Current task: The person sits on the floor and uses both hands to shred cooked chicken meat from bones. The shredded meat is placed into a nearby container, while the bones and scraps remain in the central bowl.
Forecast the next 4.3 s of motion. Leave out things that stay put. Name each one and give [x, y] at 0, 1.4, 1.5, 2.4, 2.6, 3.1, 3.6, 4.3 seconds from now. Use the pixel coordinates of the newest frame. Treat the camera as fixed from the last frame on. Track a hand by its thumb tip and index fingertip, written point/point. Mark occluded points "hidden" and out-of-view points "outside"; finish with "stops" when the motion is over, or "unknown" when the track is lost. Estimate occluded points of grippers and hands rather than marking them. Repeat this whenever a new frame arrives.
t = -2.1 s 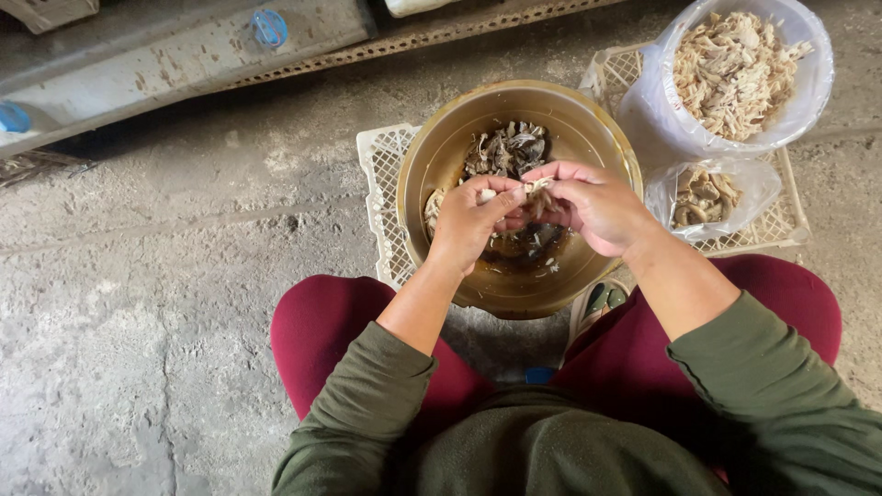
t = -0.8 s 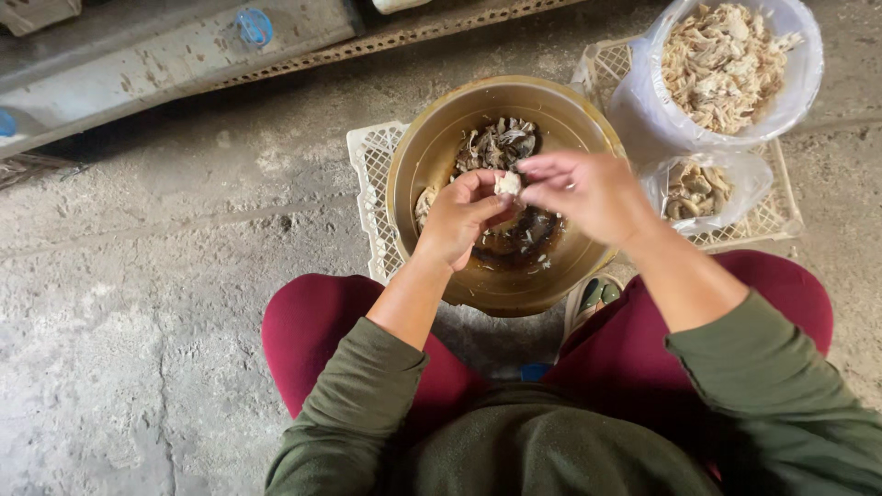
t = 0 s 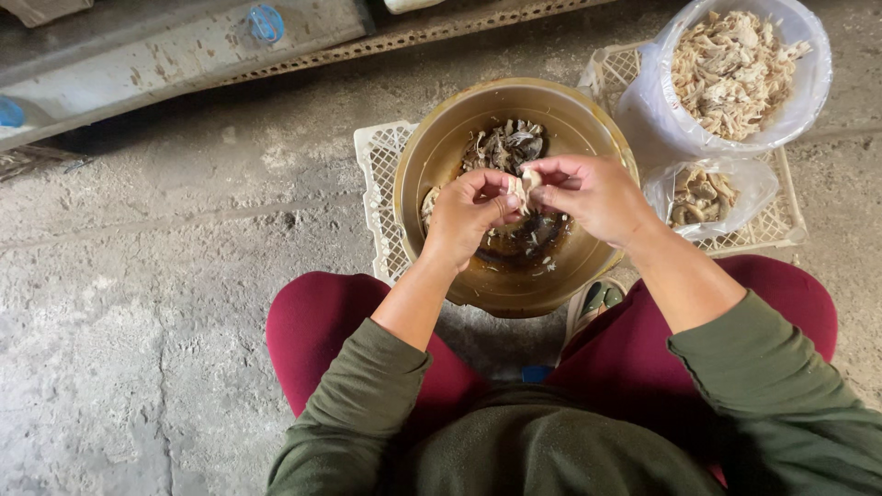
right hand: [537, 192]/[527, 169] [547, 182]/[543, 169] [555, 175]/[555, 159] [545, 188]/[538, 173] [537, 208]/[528, 182] [565, 168]/[557, 160] [544, 187]/[539, 177] [554, 180]/[545, 175]

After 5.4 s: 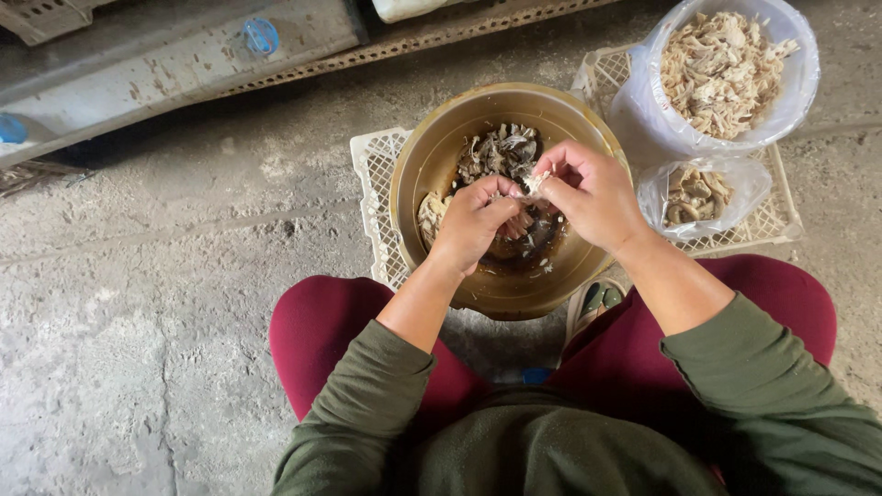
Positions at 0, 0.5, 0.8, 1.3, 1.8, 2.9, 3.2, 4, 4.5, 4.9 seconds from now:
small chunk of cooked chicken: [526, 190] [521, 195] [518, 193] [512, 197] [529, 196] [543, 194] [563, 197] [712, 55] hidden hidden
large cooked chicken breast piece: [430, 216] [430, 216] [430, 216] [430, 216] [430, 216] [430, 216] [430, 216] [430, 216] [449, 221] [444, 219]
left hand: [516, 204]/[519, 201] [511, 203]/[521, 181] [515, 196]/[518, 193] [511, 201]/[522, 186] [525, 214]/[521, 201] [531, 201]/[530, 192] [545, 210]/[536, 184] [505, 246]/[495, 210] [479, 248]/[451, 201] [481, 241]/[450, 197]
right hand: [541, 180]/[538, 175] [528, 210]/[524, 177] [532, 201]/[527, 186] [551, 181]/[553, 170] [538, 201]/[530, 189] [570, 179]/[557, 171] [554, 181]/[545, 178] [710, 76]/[698, 44] [824, 18]/outside [697, 115]/[668, 97]

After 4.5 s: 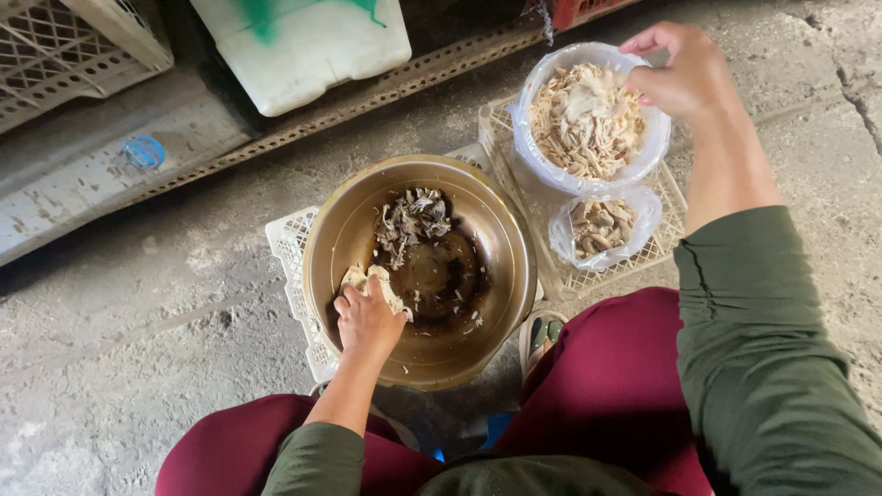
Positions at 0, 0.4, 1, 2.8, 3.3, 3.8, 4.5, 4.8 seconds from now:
large cooked chicken breast piece: [376, 291] [370, 291] [383, 300] [344, 268] [323, 283] [390, 277] [462, 291] [462, 291]
pale cooked chicken piece: hidden hidden hidden [383, 297] [366, 281] [436, 255] [460, 259] [460, 259]
left hand: [403, 317]/[368, 276] [404, 310]/[367, 273] [393, 296]/[348, 268] [350, 275]/[336, 257] [336, 285]/[318, 267] [402, 278]/[383, 263] [361, 268]/[344, 252] [357, 271]/[338, 257]
right hand: [639, 74]/[632, 54] [567, 163]/[540, 150] [639, 80]/[636, 73] [554, 112]/[555, 101] [392, 300]/[388, 294] [458, 242]/[452, 229] [390, 289]/[381, 284] [421, 305]/[413, 303]

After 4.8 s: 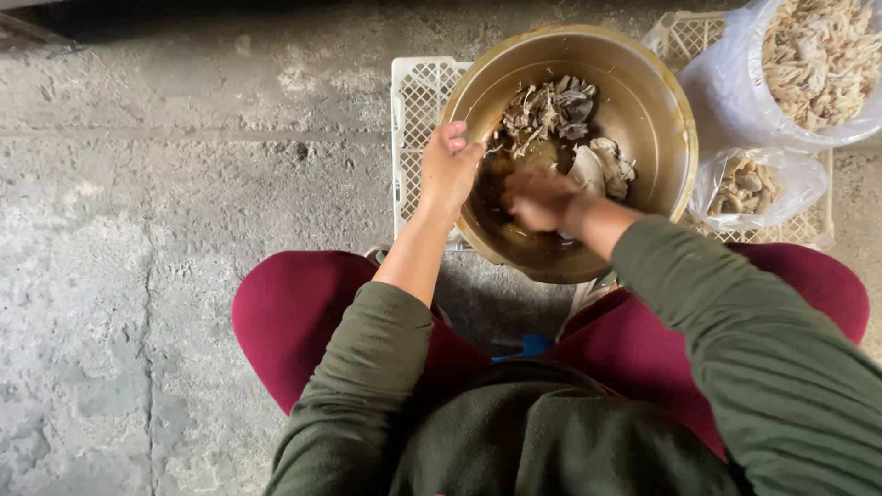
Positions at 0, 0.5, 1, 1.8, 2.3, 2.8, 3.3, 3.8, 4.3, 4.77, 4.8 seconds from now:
bunch of small chicken scraps: hidden hidden [539, 178] [597, 161] [586, 149] [574, 148] [583, 138] [588, 138] [589, 140] [605, 148] [610, 153]
left hand: [480, 147]/[459, 125] [497, 146]/[481, 127] [503, 171]/[498, 149] [578, 164]/[583, 153] [568, 162]/[575, 144] [568, 148]/[572, 132] [578, 143]/[581, 128] [573, 141]/[576, 129] [577, 147]/[581, 139] [597, 155]/[589, 138] [601, 155]/[594, 135]
right hand: [518, 210]/[507, 206] [526, 218]/[517, 206] [531, 197]/[522, 193] [599, 171]/[599, 146] [601, 154]/[586, 123] [597, 158]/[592, 127] [594, 158]/[595, 119] [618, 130]/[607, 118] [603, 155]/[596, 129] [613, 137]/[595, 131] [613, 135]/[599, 131]

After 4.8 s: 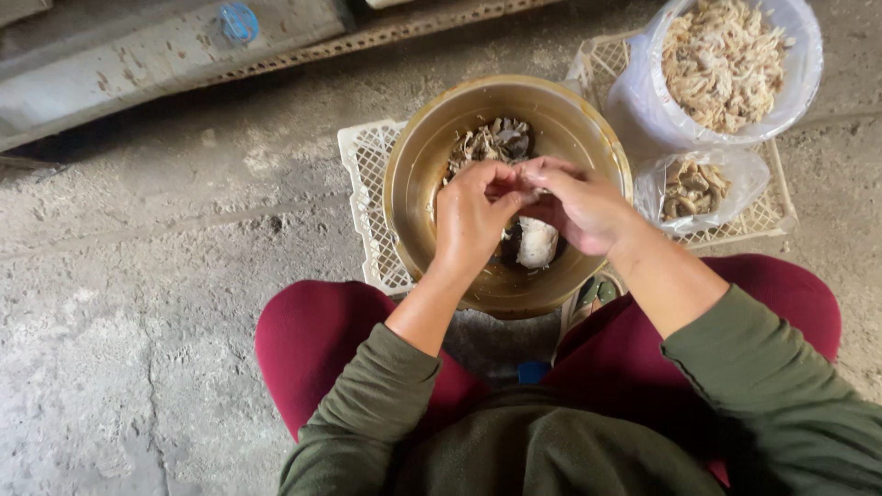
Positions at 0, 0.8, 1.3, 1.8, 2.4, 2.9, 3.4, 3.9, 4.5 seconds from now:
large cooked chicken breast piece: [536, 240] [540, 208] [497, 194] [455, 196] [451, 193] stops
pale cooked chicken piece: [558, 202] [558, 202] [540, 181] [531, 224] [506, 188] [454, 194] [463, 211] [489, 202] [496, 196]
bunch of small chicken scraps: [535, 192] [769, 56] hidden hidden hidden hidden hidden hidden hidden
small chicken fragment: hidden hidden hidden hidden [520, 218] [503, 228] [518, 190] [513, 188] [528, 190]
left hand: [524, 196]/[515, 180] [555, 262]/[556, 217] [506, 235]/[499, 197] [502, 232]/[492, 194] [493, 189]/[493, 174] [450, 180]/[448, 172] [485, 206]/[469, 199] [517, 200]/[509, 184] [521, 198]/[515, 184]
right hand: [533, 176]/[522, 174] [745, 56]/[743, 40] [542, 203]/[529, 186] [526, 212]/[519, 203] [536, 206]/[526, 178] [500, 246]/[505, 219] [515, 197]/[506, 187] [532, 197]/[525, 184] [541, 202]/[538, 186]

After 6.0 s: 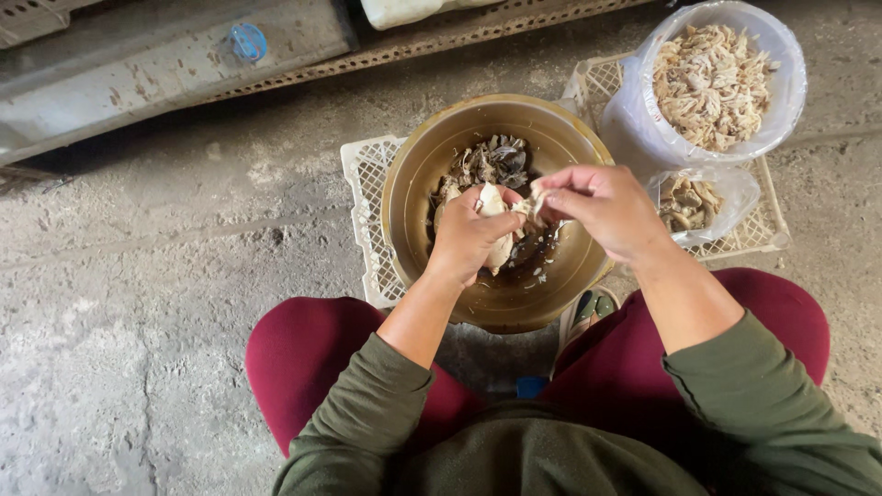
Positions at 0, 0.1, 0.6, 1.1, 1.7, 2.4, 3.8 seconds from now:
pale cooked chicken piece: [495, 225] [497, 220] [496, 224] [502, 229] [497, 229] [498, 227] [461, 229]
small chicken fragment: [531, 205] [529, 203] [549, 187] [534, 203] [532, 204] [541, 207] hidden
left hand: [521, 217]/[515, 198] [520, 219]/[515, 199] [522, 215]/[517, 197] [527, 218]/[523, 203] [519, 204]/[517, 201] [517, 205]/[516, 199] [465, 197]/[465, 198]
right hand: [547, 196]/[540, 186] [539, 211]/[532, 196] [550, 189]/[545, 177] [543, 196]/[540, 186] [542, 194]/[528, 188] [546, 193]/[533, 194] [535, 241]/[543, 233]

